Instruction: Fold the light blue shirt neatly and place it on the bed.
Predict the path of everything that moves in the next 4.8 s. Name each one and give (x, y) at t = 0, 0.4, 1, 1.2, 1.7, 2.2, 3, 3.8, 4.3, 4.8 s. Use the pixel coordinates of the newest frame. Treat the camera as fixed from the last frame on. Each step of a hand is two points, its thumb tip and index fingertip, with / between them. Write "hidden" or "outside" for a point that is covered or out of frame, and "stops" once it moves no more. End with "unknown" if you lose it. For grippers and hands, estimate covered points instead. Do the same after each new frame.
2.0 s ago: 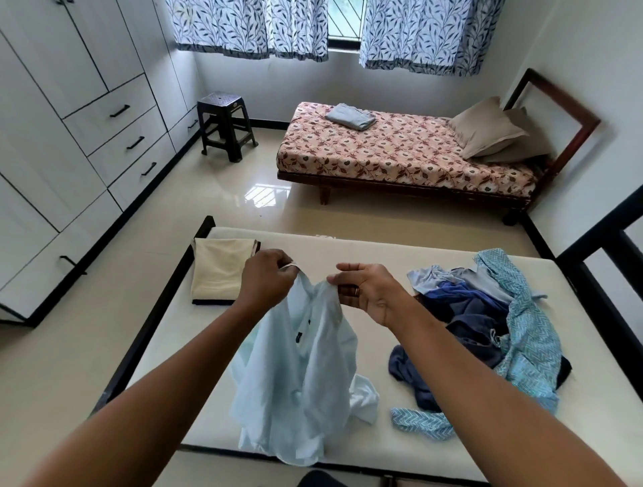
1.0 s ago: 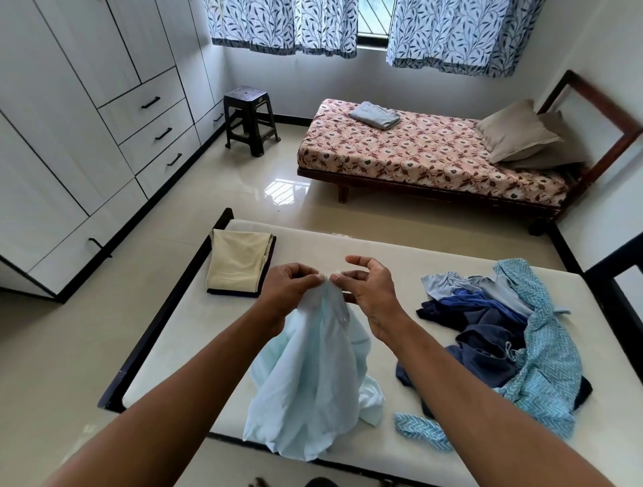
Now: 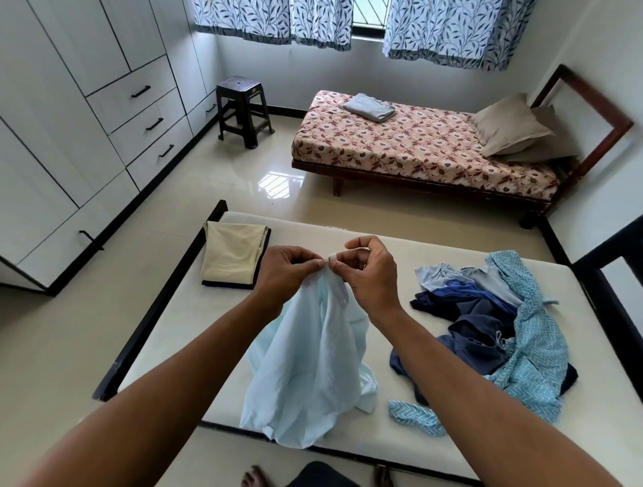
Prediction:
light blue shirt: (309, 362) (307, 365) (303, 369) (303, 370) (301, 371) (298, 366) (308, 379) (311, 372) (309, 361) (316, 353)
left hand: (323, 263)/(321, 264) (319, 261)/(317, 265) (318, 268)/(313, 270) (316, 268)/(312, 269) (314, 265)/(308, 268) (312, 258)/(308, 262) (322, 265)/(320, 276) (314, 249)/(318, 257) (302, 274)/(311, 266) (291, 262)/(286, 264)
right hand: (329, 263)/(348, 250) (324, 264)/(344, 251) (322, 268)/(340, 256) (320, 266)/(336, 252) (314, 263)/(327, 248) (324, 257)/(335, 243) (323, 265)/(322, 248) (325, 255)/(332, 261) (325, 245)/(332, 258) (347, 252)/(347, 253)

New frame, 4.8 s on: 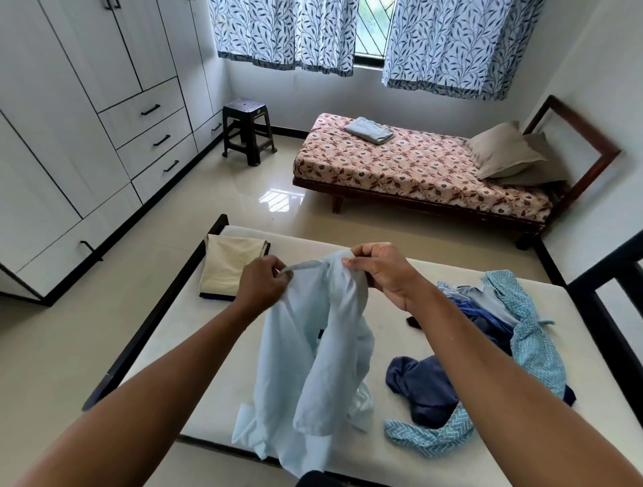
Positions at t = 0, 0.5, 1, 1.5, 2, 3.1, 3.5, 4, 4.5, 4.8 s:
light blue shirt: (311, 362) (301, 361) (307, 354) (297, 351) (298, 364) (291, 383) (295, 378) (295, 375) (295, 384) (294, 389)
left hand: (289, 272)/(285, 274) (293, 261)/(282, 273) (264, 266)/(255, 270) (276, 259)/(274, 269) (281, 263)/(284, 267) (298, 289)/(290, 294) (300, 278)/(294, 285) (302, 280)/(299, 283) (299, 295)/(299, 298) (301, 302)/(300, 304)
right hand: (344, 263)/(343, 264) (337, 288)/(340, 282) (340, 251)/(343, 241) (336, 278)/(341, 262) (319, 274)/(323, 261) (300, 293)/(309, 276) (300, 281)/(314, 268) (308, 281)/(319, 270) (305, 294)/(315, 278) (308, 297)/(311, 281)

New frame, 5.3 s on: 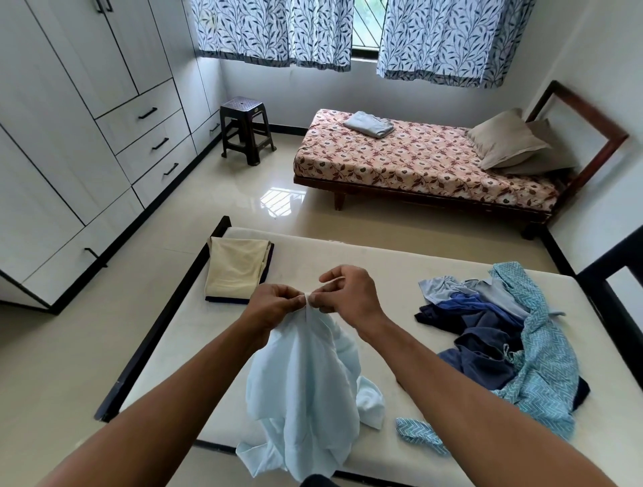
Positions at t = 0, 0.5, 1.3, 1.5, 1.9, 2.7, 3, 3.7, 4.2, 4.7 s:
light blue shirt: (304, 394) (304, 395) (308, 398) (311, 400) (311, 404) (312, 408) (311, 399) (322, 376) (315, 373) (303, 372)
left hand: (306, 304)/(305, 305) (322, 293)/(314, 304) (311, 293)/(315, 297) (314, 293)/(317, 297) (314, 303)/(309, 310) (308, 314)/(304, 314) (315, 295)/(315, 303) (307, 314)/(308, 306) (278, 273)/(276, 282) (270, 266)/(277, 258)
right hand: (311, 301)/(324, 284) (320, 304)/(322, 290) (310, 297)/(319, 296) (317, 299)/(320, 298) (314, 299)/(318, 307) (316, 307)/(319, 312) (322, 296)/(319, 301) (338, 276)/(340, 286) (348, 292)/(356, 294) (345, 302)/(350, 303)

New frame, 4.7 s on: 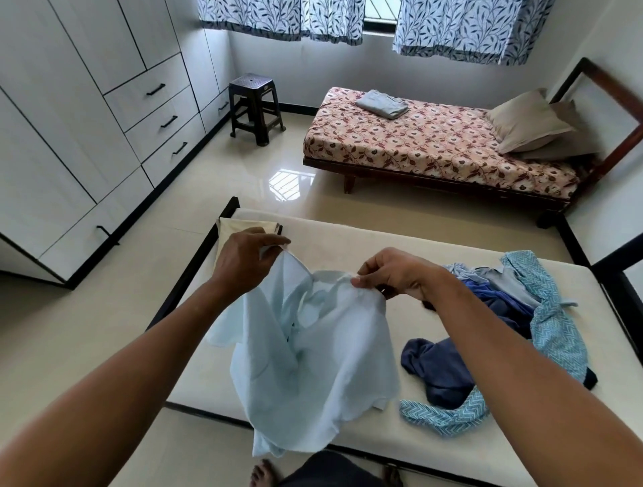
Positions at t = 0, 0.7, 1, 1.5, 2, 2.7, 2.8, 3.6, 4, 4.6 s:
light blue shirt: (309, 353) (301, 359) (301, 365) (301, 377) (300, 384) (308, 384) (307, 384) (313, 387) (313, 386) (307, 384)
left hand: (279, 248)/(286, 240) (286, 261)/(288, 259) (290, 275)/(290, 274) (300, 287)/(300, 288) (299, 297)/(298, 300) (303, 299)/(300, 302) (302, 299)/(301, 299) (316, 298)/(315, 302) (309, 293)/(307, 301) (303, 269)/(302, 274)
right hand: (353, 285)/(358, 287) (319, 299)/(321, 298) (313, 290)/(314, 290) (305, 289)/(308, 289) (306, 301)/(311, 299) (309, 298)/(314, 297) (309, 295)/(313, 295) (321, 294)/(323, 297) (316, 290)/(320, 294) (301, 318)/(330, 327)

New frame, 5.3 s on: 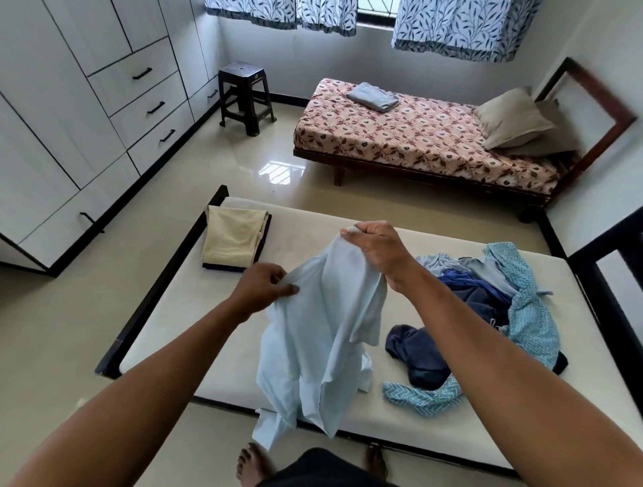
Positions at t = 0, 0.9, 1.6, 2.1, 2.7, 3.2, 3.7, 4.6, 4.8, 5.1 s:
light blue shirt: (320, 336) (305, 351) (298, 356) (298, 354) (293, 352) (295, 354) (294, 350) (296, 333) (299, 331) (293, 330)
left hand: (297, 289)/(285, 290) (287, 261)/(277, 264) (296, 285)/(295, 285) (298, 279)/(297, 282) (297, 275)/(293, 279) (302, 282)/(302, 285) (296, 269)/(300, 274) (272, 284)/(271, 288) (250, 259)/(258, 257) (258, 248)/(258, 248)
right hand: (343, 232)/(352, 248) (344, 315)/(351, 308) (305, 286)/(316, 284) (309, 279)/(312, 280) (302, 276)/(304, 275) (311, 280)/(314, 281) (305, 267)/(305, 270) (325, 252)/(332, 261) (323, 265)/(328, 271) (319, 300)/(326, 299)

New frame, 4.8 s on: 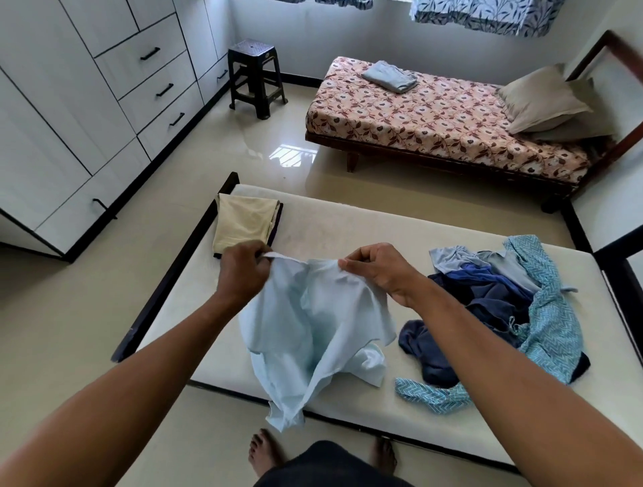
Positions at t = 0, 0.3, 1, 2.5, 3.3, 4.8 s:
light blue shirt: (313, 336) (307, 337) (300, 346) (300, 359) (302, 360) (319, 300)
left hand: (262, 260)/(270, 257) (271, 248)/(270, 248) (292, 267)/(291, 263) (304, 286)/(302, 288) (302, 272)/(306, 277) (319, 221)/(314, 221)
right hand: (339, 268)/(345, 274) (335, 306)/(342, 304) (310, 266)/(315, 272) (311, 282)/(314, 285) (310, 275)/(307, 284) (358, 195)/(343, 195)

